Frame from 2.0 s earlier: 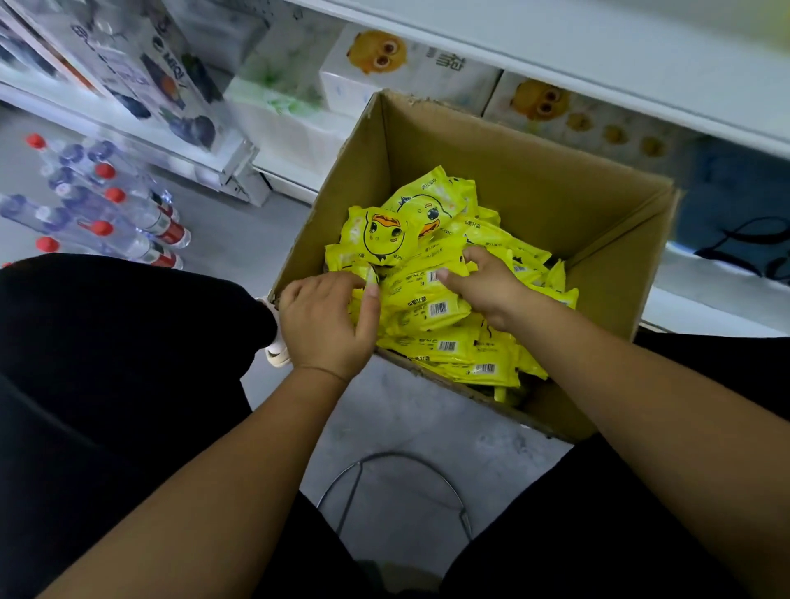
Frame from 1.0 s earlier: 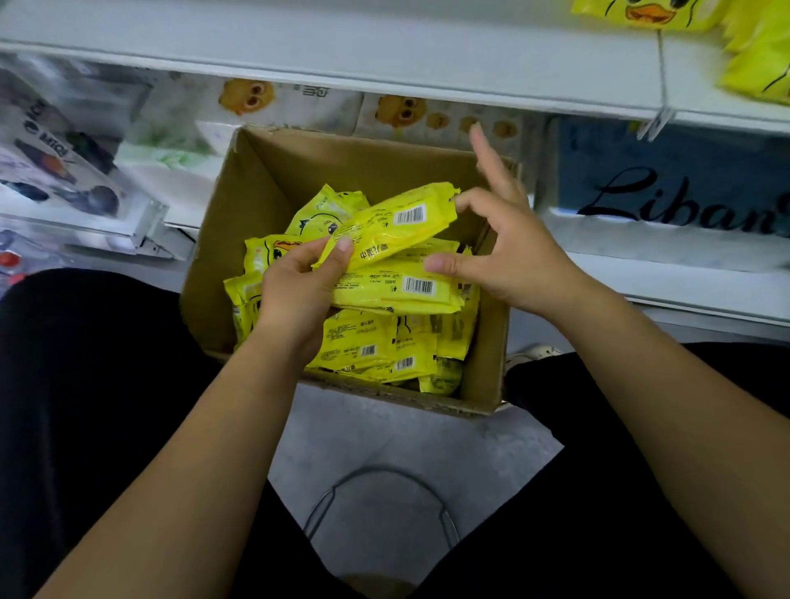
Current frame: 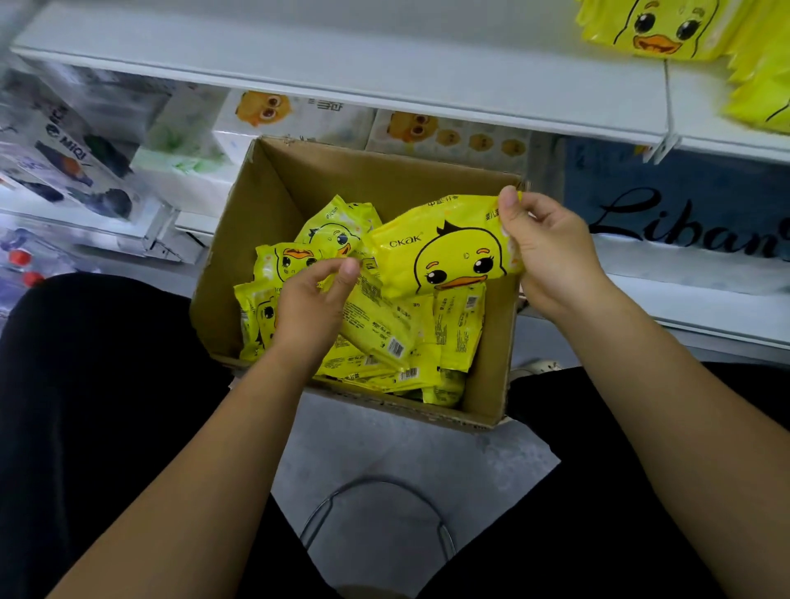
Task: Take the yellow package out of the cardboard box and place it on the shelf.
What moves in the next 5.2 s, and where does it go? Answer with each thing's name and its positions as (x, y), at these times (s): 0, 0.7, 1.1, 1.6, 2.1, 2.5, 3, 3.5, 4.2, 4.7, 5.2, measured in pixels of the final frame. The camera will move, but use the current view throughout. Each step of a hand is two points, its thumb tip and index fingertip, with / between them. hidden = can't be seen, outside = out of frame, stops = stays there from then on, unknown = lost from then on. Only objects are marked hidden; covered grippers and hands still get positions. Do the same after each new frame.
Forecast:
yellow duck wipes package: (442, 247) (438, 266) (433, 263) (428, 215) (457, 182) (480, 105) (588, 5) (689, 5) (685, 22) stops
yellow duck wipes package: (368, 321) (391, 327) (390, 334) (415, 310) (444, 287) (506, 215) (652, 128) (698, 135) (635, 146) (528, 200) (496, 214)
left hand: (358, 259)/(363, 261) (364, 246)/(352, 292) (349, 230)/(340, 288) (364, 225)/(377, 270) (389, 171)/(399, 230) (464, 136)/(451, 142) (571, 23)/(554, 44) (680, 3)/(641, 24) (553, 104)/(571, 136) (436, 157)/(447, 183) (391, 169)/(412, 192)
right hand: (500, 190)/(491, 208) (507, 204)/(491, 226) (510, 200)/(492, 225) (489, 221)/(478, 195) (523, 194)/(500, 183) (543, 180)/(537, 161) (676, 99)/(739, 71) (725, 105)/(768, 85) (688, 104)/(677, 114) (607, 139)/(571, 150) (582, 146)/(549, 152)

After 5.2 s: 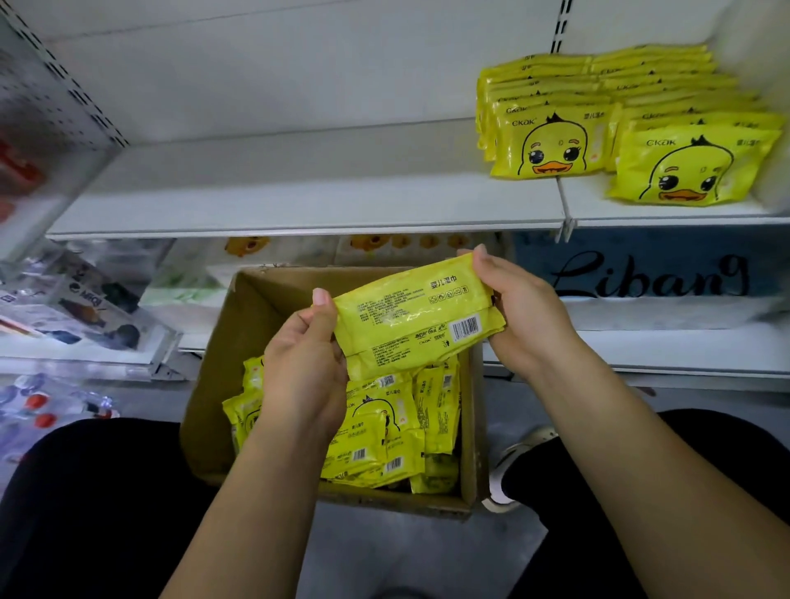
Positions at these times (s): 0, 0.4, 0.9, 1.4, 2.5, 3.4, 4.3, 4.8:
cardboard box: (336, 389) (336, 389) (336, 389) (336, 389) (336, 389) (336, 389) (371, 380) (366, 371)
yellow duck wipes package: (417, 315) (411, 296) (406, 314) (393, 315) (505, 191) (553, 153) stops
left hand: (327, 294)/(349, 306) (348, 323)/(360, 325) (332, 317)/(343, 344) (323, 293)/(343, 321) (503, 182)/(485, 174) (502, 162)/(473, 134) (227, 399)/(194, 370) (221, 399)/(192, 370)
right hand: (474, 252)/(457, 257) (463, 270)/(444, 269) (462, 279)/(467, 270) (453, 278)/(454, 288) (565, 197)/(579, 195) (542, 210)/(565, 189) (334, 428)/(356, 401) (358, 446)/(388, 428)

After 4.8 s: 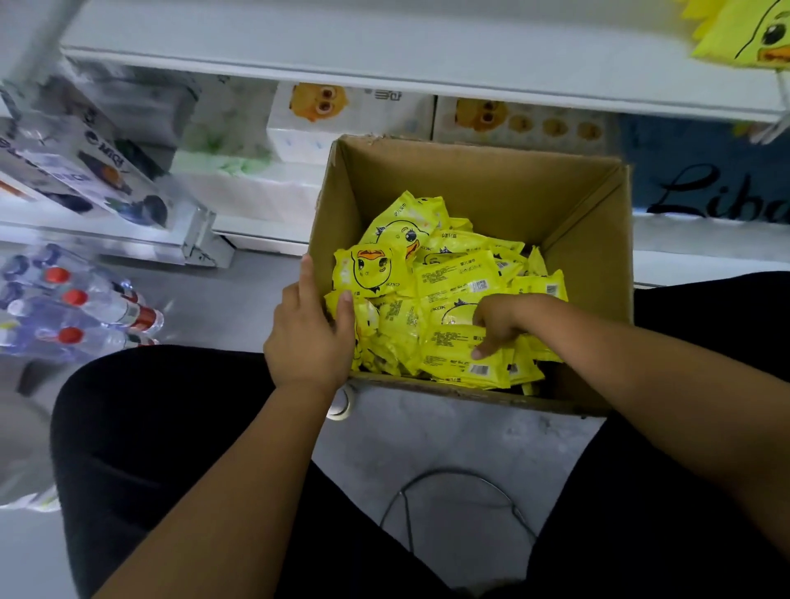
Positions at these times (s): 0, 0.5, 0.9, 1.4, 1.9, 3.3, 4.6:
cardboard box: (469, 274) (464, 279) (454, 282) stops
yellow duck wipes package: (467, 358) (486, 361) (506, 296) (527, 271) (495, 281) (541, 276) (532, 246)
yellow duck wipes package: hidden hidden (491, 335) (518, 327) (487, 325) (456, 374) (508, 351)
left hand: (344, 291)/(302, 256) (345, 297)/(304, 265) (455, 284)/(415, 256) (463, 251)/(468, 251) (426, 257)/(432, 262) (464, 270)/(450, 295) (469, 234)/(469, 273)
right hand: (467, 349)/(494, 334) (489, 360)/(496, 322) (519, 302)/(506, 272) (565, 295)/(536, 273) (546, 340)/(517, 274) (597, 190)/(564, 238) (588, 224)/(554, 215)

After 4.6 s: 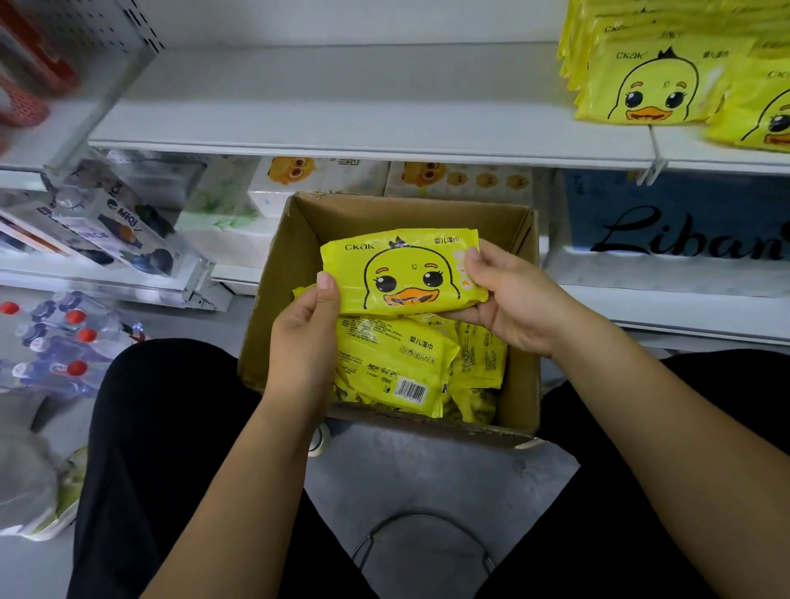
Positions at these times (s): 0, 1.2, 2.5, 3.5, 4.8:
yellow duck wipes package: (402, 272) (435, 189) (658, 95) stops
yellow duck wipes package: (385, 361) (492, 252) (655, 162) (536, 237) (530, 254)
left hand: (332, 261)/(360, 296) (417, 204)/(419, 194) (602, 85)/(581, 133) (454, 198)/(462, 207) (466, 217)/(468, 245)
right hand: (465, 255)/(440, 249) (517, 243)/(524, 225) (722, 130)/(705, 134) (602, 204)/(602, 205) (596, 196)/(593, 222)

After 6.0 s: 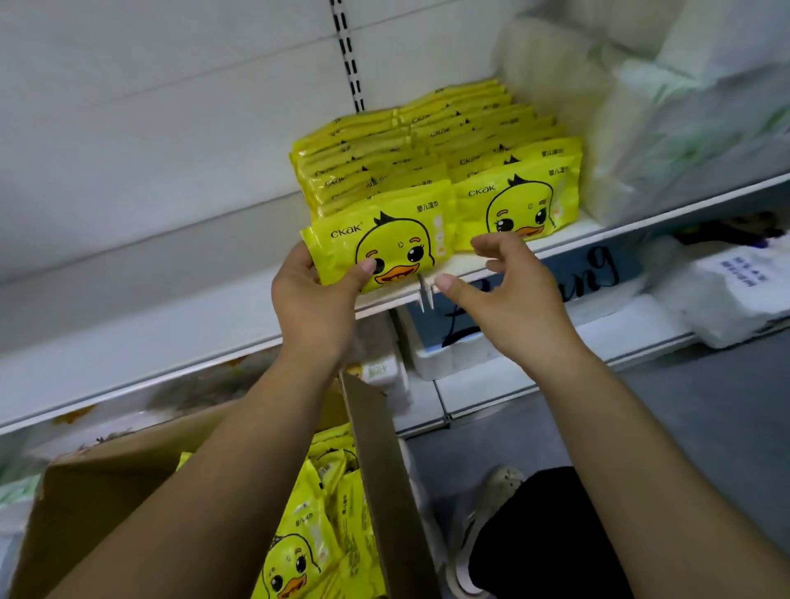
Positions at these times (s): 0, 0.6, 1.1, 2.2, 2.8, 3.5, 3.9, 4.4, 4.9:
cardboard box: (235, 519) (235, 519) (235, 519) (307, 492) (307, 485) (268, 499) stops
yellow duck wipes package: (383, 241) (398, 248) stops
yellow duck wipes package: (294, 556) (294, 556) (294, 556) (162, 570) (188, 575) outside outside outside outside
left hand: (370, 266)/(345, 242) (360, 282)/(316, 272) (210, 484)/(199, 469) outside outside outside outside outside outside
right hand: (441, 272)/(471, 238) (421, 281)/(444, 256) (258, 482)/(277, 445) (183, 576)/(183, 537) (146, 594)/(218, 519) outside outside outside/(202, 589) outside

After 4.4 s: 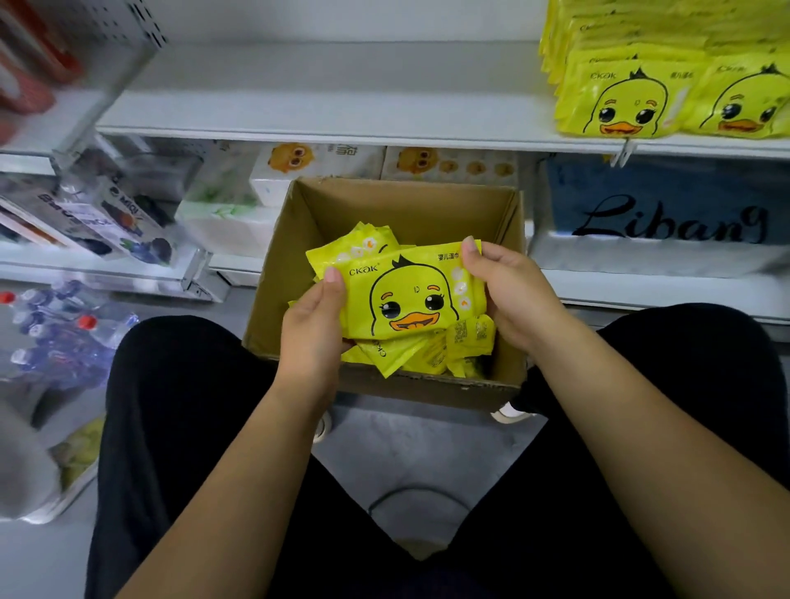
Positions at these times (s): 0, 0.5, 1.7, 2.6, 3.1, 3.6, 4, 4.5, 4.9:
yellow duck wipes package: (410, 291) (385, 273) (394, 189) outside (498, 5) (500, 11) stops
yellow duck wipes package: (364, 296) (334, 246) (407, 268) (563, 46) (533, 63) (528, 60) (495, 101) (452, 191) (446, 210)
left hand: (334, 268)/(363, 275) (300, 243)/(337, 246) (384, 215)/(380, 213) outside outside/(474, 5) (479, 10)/(442, 13) (430, 64)/(446, 96) (387, 165)/(401, 170) (372, 183)/(377, 185)
right hand: (453, 238)/(442, 250) (446, 252)/(438, 276) (468, 147)/(448, 165) (570, 45)/(607, 23) (547, 39)/(555, 54) (543, 41)/(557, 51) (523, 72)/(530, 82) (513, 145)/(480, 159) (529, 140)/(488, 165)

